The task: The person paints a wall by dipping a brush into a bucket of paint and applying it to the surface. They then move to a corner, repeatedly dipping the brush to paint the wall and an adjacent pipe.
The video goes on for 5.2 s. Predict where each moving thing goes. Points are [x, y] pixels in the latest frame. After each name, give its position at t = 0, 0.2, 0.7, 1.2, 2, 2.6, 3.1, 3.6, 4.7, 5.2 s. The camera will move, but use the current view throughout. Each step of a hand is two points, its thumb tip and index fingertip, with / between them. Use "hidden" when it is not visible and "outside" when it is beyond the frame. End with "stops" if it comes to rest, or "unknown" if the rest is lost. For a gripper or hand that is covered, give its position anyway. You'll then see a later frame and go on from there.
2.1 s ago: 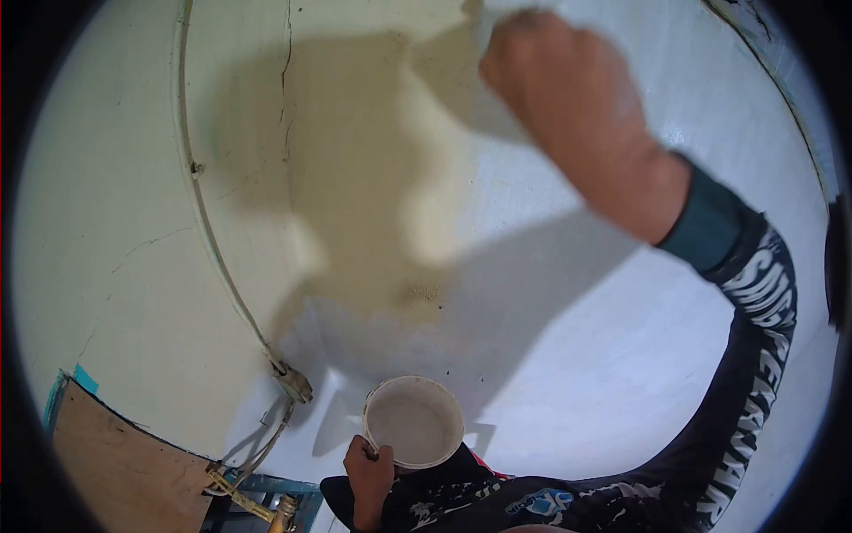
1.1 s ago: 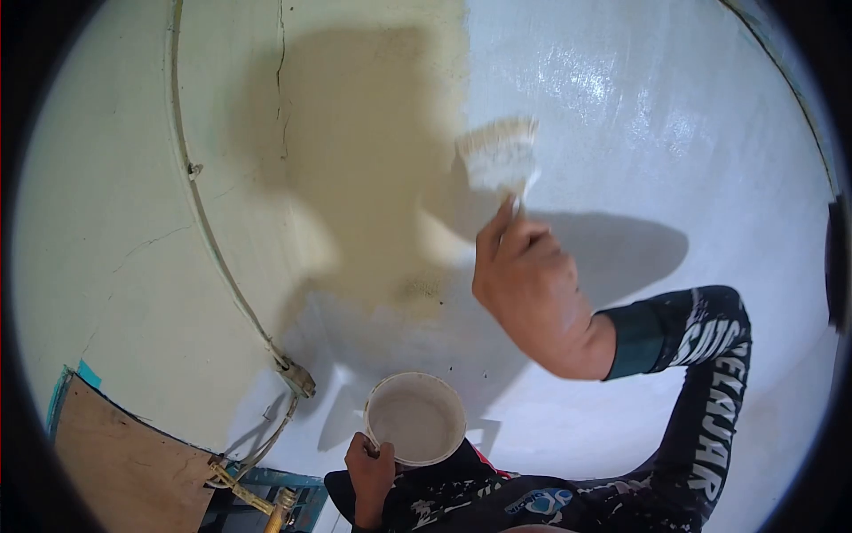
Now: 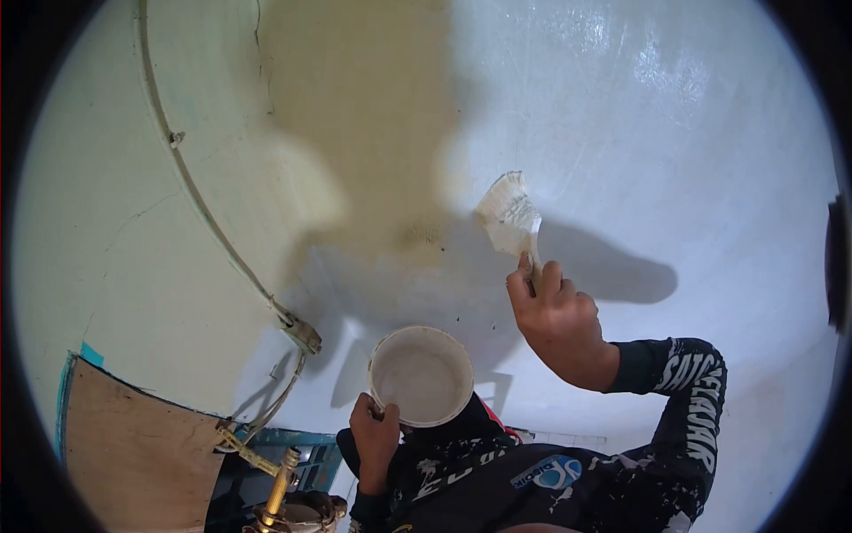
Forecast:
white paint bucket: [421, 377] [420, 377] [422, 378] [411, 381] [413, 383] [427, 377] [439, 376] [444, 375] [416, 383] [384, 394]
wide white paintbrush: [514, 224] [522, 247] [500, 183] [489, 222] [473, 265] [453, 366] [429, 385] [435, 393] [445, 357] [401, 365]
left hand: [390, 405]/[380, 415] [387, 407]/[378, 416] [392, 407]/[378, 417] [384, 415]/[376, 424] [389, 415]/[379, 424] [400, 406]/[391, 416] [420, 406]/[410, 412] [422, 405]/[415, 407] [387, 413]/[383, 415] [362, 431]/[357, 435]
right hand: [541, 283]/[536, 271] [542, 300]/[545, 285] [495, 248]/[495, 253] [470, 252]/[463, 277] [456, 291]/[452, 310] [493, 366]/[492, 358] [457, 385]/[441, 373] [458, 391]/[447, 383] [488, 357]/[489, 360] [444, 363]/[442, 363]

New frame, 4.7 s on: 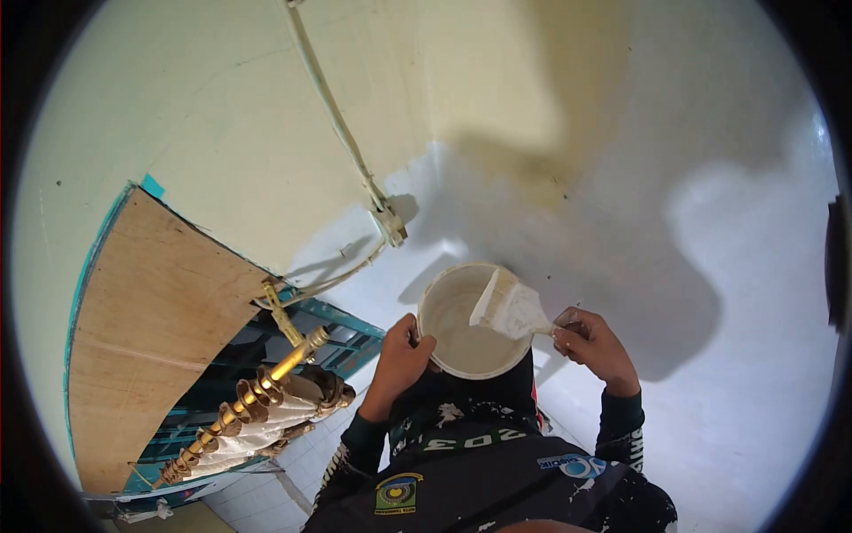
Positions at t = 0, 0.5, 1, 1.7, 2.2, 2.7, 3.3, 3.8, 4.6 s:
white paint bucket: [475, 321] [437, 317] [455, 329] stops
wide white paintbrush: [516, 310] [468, 296] [476, 306] [484, 322] [486, 322] [485, 321] [484, 319] [484, 318] [492, 302]
left hand: [431, 336]/[426, 337] [396, 343]/[389, 344] [410, 350]/[410, 344] [409, 351]/[403, 357] stops
right hand: [557, 332]/[556, 336] [512, 315]/[510, 315] [522, 319]/[527, 330] [525, 336]/[537, 342] [525, 338]/[540, 341] [523, 336]/[539, 339] [522, 336]/[538, 336] [521, 333]/[537, 336] [530, 321]/[536, 333]

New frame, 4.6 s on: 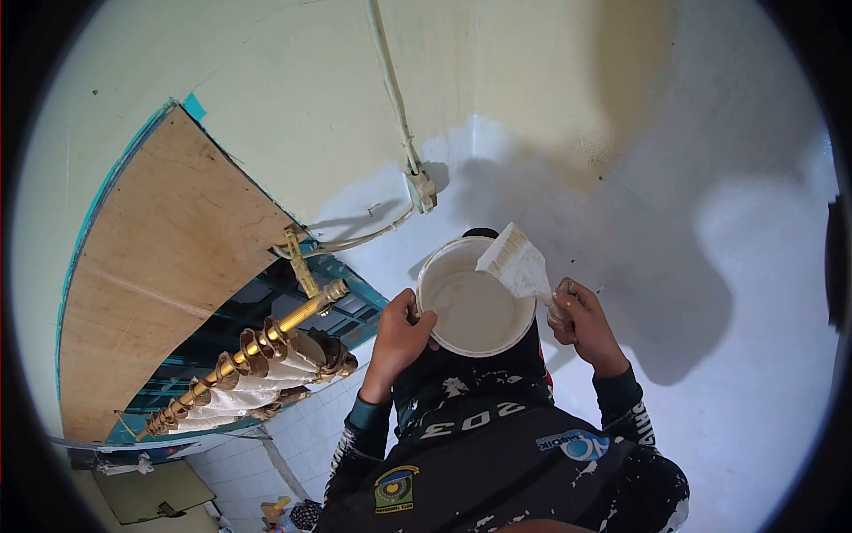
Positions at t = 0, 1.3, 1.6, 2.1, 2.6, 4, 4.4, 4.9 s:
wide white paintbrush: [522, 269] hidden hidden hidden hidden outside hidden outside
left hand: [431, 312]/[425, 315] [420, 323]/[415, 321] [418, 319]/[410, 324] [419, 309]/[410, 317] [422, 308]/[413, 314] [424, 305]/[416, 310] [422, 309]/[411, 316] [419, 307]/[415, 307]
right hand: [557, 292]/[562, 305] outside unknown

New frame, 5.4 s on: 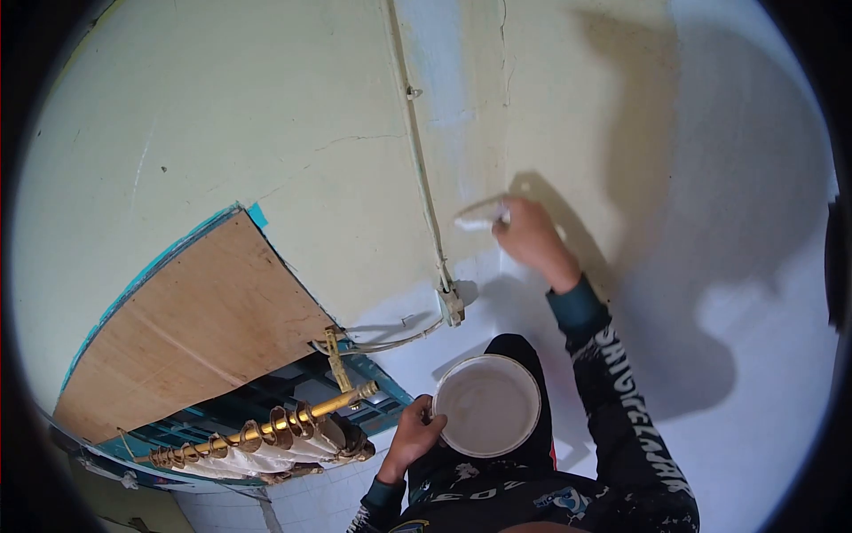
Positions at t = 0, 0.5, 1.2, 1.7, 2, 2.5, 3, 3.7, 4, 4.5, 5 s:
wide white paintbrush: [483, 216] [488, 34] [489, 271] [498, 149] [476, 117] [482, 277] [490, 221] [473, 266] [481, 290] [496, 158] [473, 228]
right hand: [498, 224]/[500, 216] [506, 52]/[510, 42] [501, 286]/[502, 274] [517, 164]/[519, 154] [496, 154]/[503, 138] [495, 300]/[495, 290] [501, 233]/[502, 225] [485, 293]/[486, 282] [493, 305]/[496, 294] [512, 183]/[513, 171] [484, 264]/[487, 250]

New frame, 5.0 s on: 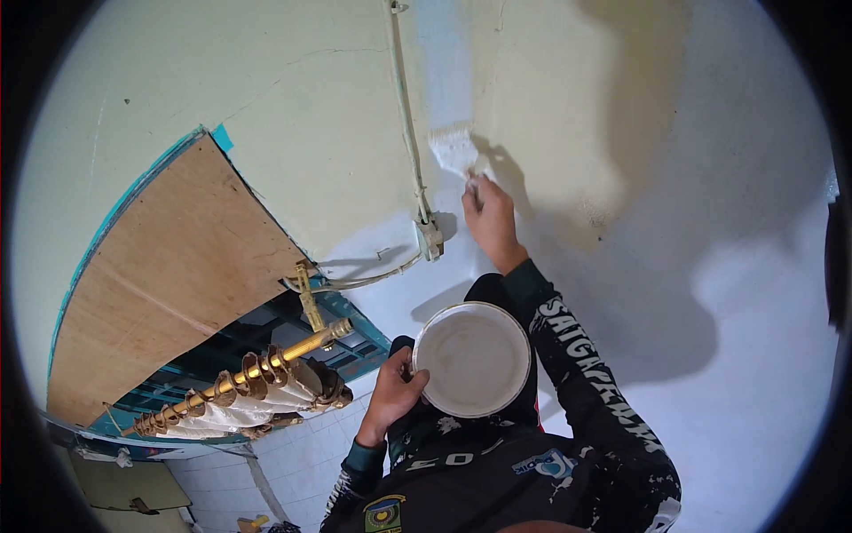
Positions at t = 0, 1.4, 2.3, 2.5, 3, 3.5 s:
white paint bucket: [471, 360] [468, 359] [474, 358] [440, 362] [390, 375] [396, 379]
wide white paintbrush: [457, 153] [458, 92] [479, 360] [443, 349] [398, 357] [398, 364]
left hand: [428, 369]/[422, 371] [425, 369]/[422, 368] [430, 369]/[417, 370] [410, 373]/[395, 371] [368, 389]/[356, 386] [366, 394]/[356, 392]
right hand: [468, 192]/[471, 176] [474, 133]/[475, 121] [514, 375]/[498, 357] [472, 367]/[456, 352] [411, 381]/[396, 365] [408, 384]/[402, 375]

